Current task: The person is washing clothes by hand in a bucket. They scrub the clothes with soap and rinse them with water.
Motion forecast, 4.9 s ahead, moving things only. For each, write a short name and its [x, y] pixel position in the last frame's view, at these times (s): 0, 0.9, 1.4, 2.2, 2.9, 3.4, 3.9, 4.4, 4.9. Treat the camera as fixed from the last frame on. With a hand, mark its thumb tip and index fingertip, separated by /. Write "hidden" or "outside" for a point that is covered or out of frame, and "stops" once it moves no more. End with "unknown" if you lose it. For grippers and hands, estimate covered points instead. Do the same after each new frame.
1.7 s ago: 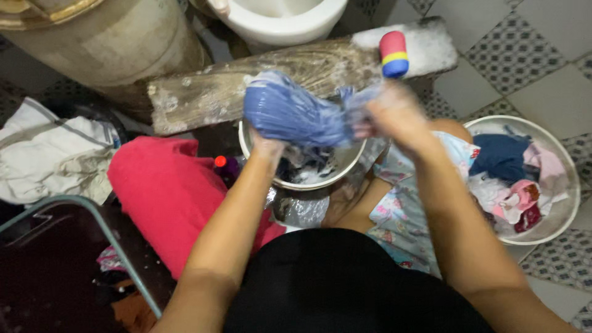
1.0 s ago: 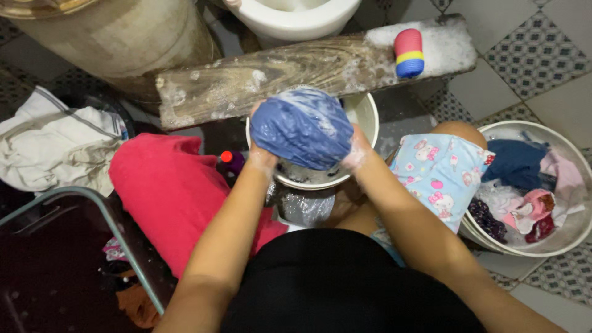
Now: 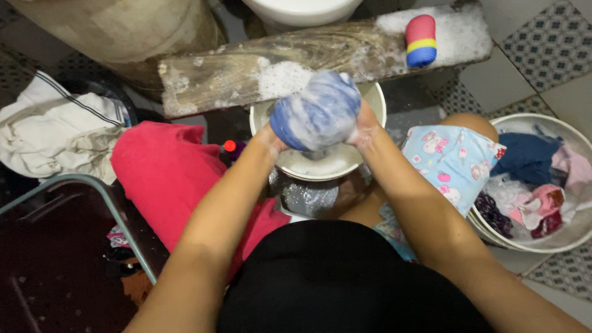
blue garment: [316, 113] [323, 103] [337, 90] [307, 135] [517, 208] hidden hidden hidden [543, 202]
bunch of pink, teal and patterned clothes: [530, 182] [530, 182] [530, 182] [530, 182] [506, 156] [483, 175] [481, 175] [514, 176] [536, 165]
left hand: [306, 97]/[321, 97] [329, 90]/[344, 102] [316, 79]/[336, 88] [316, 76]/[332, 92] [489, 181]/[520, 150] [446, 187]/[460, 178] [431, 175]/[432, 170] [505, 130]/[508, 122] [296, 139]/[293, 138]
right hand: [347, 78]/[323, 82] [336, 95]/[332, 75] [333, 83]/[334, 66] [311, 134]/[303, 122] [469, 178]/[530, 176] [438, 178]/[477, 174] [423, 188]/[450, 176] [468, 161]/[486, 146] [353, 123]/[345, 111]

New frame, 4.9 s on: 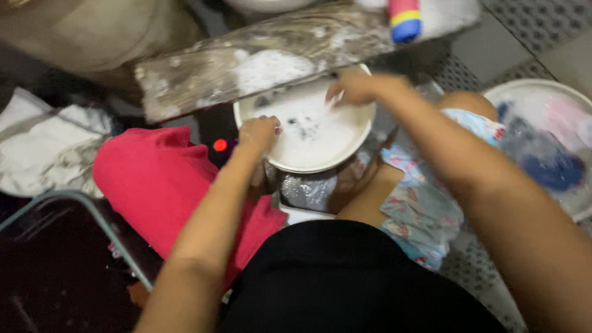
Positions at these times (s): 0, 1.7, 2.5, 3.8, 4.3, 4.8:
black garment: [301, 125] [309, 91] [310, 188] [285, 110] [295, 145] [292, 133]
left hand: [280, 130]/[276, 129] [273, 89]/[278, 91] [293, 152]/[293, 148] [283, 51]/[279, 40] [290, 86]/[305, 93] [283, 66]/[290, 89]
right hand: [335, 106]/[326, 95] [309, 32]/[318, 29] [285, 166]/[289, 137] [293, 45]/[293, 45] [272, 83]/[280, 81] [298, 91]/[298, 95]

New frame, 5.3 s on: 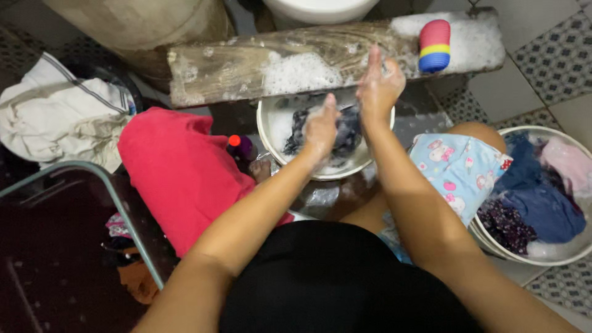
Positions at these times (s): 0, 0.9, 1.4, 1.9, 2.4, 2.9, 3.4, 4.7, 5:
black garment: [328, 131] [322, 125] [310, 140] [323, 91] [327, 132] [335, 135] [320, 132] [315, 112] [332, 128]
left hand: [329, 104]/[339, 109] [317, 84]/[320, 84] [339, 92]/[346, 94] [353, 103]/[342, 97] [327, 95]/[342, 103] [353, 109]/[354, 108] [332, 98]/[342, 99] [338, 103]/[343, 103] [348, 105]/[349, 97]
right hand: [366, 55]/[362, 72] [357, 93]/[364, 71] [333, 83]/[336, 87] [337, 46]/[336, 38] [339, 79]/[342, 78] [357, 75]/[340, 85] [335, 76]/[337, 68] [333, 88]/[354, 91] [352, 84]/[350, 91]

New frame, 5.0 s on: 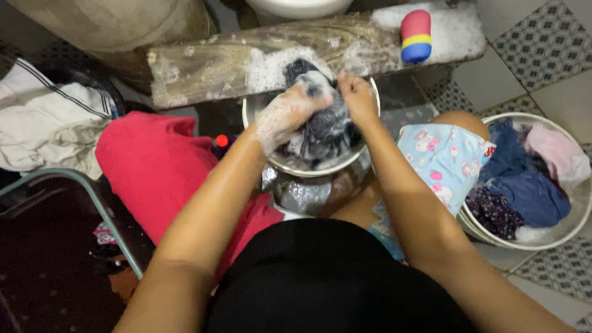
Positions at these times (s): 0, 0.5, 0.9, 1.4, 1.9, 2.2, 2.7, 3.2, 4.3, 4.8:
black garment: [320, 120] [313, 112] [321, 124] [338, 108] [309, 122] [332, 115] [311, 120] [305, 86] [303, 118] [304, 112]
left hand: [334, 96]/[335, 88] [309, 66]/[323, 75] [333, 85]/[332, 93] [343, 108]/[335, 102] [321, 92]/[328, 111] [311, 85]/[328, 107] [323, 109]/[333, 109] [292, 33]/[304, 45] [313, 90]/[317, 93] [306, 89]/[320, 92]
right hand: [338, 74]/[337, 82] [298, 79]/[306, 77] [329, 82]/[330, 84] [351, 26]/[350, 36] [315, 81]/[316, 84] [345, 67]/[340, 71] [328, 70]/[336, 54] [324, 69]/[330, 50] [316, 67]/[312, 52] [296, 93]/[303, 89]

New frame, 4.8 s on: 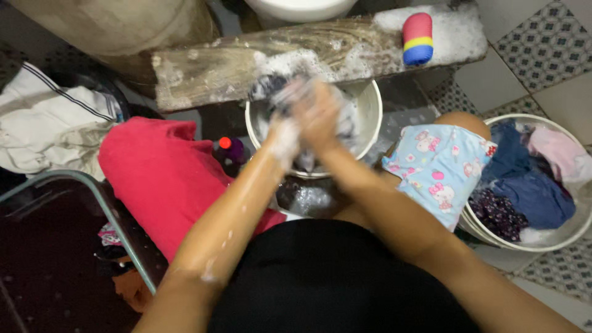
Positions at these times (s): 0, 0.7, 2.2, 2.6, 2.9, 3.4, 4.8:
black garment: [303, 111] [314, 89] [286, 83] [278, 101] [312, 114] [302, 123] [299, 103]
left hand: [306, 88]/[320, 91] [280, 40]/[324, 47] [235, 36]/[267, 42] [314, 96]/[321, 98] [280, 90]/[280, 97] [300, 167]/[296, 159] [291, 62]/[303, 69]
right hand: [295, 92]/[302, 88] [361, 80]/[344, 58] [329, 90]/[331, 77] [318, 76]/[315, 82] [366, 79]/[369, 90] [306, 158]/[319, 120] [301, 92]/[303, 77]

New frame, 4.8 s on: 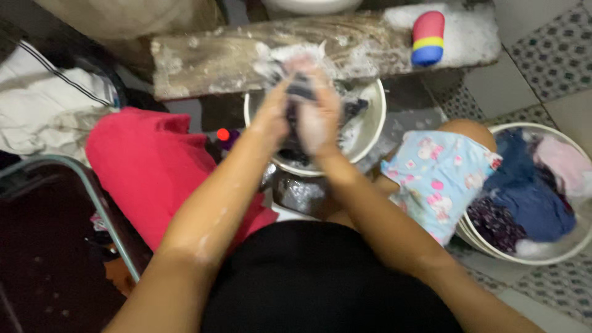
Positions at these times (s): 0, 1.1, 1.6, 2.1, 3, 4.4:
black garment: [303, 106] [339, 79] [324, 94] [334, 76] [326, 120] [308, 135]
left hand: [297, 63]/[309, 71] [305, 107]/[304, 95] [326, 19]/[323, 2] [258, 45]/[267, 44] [302, 85]/[309, 71] [306, 164]/[305, 159]

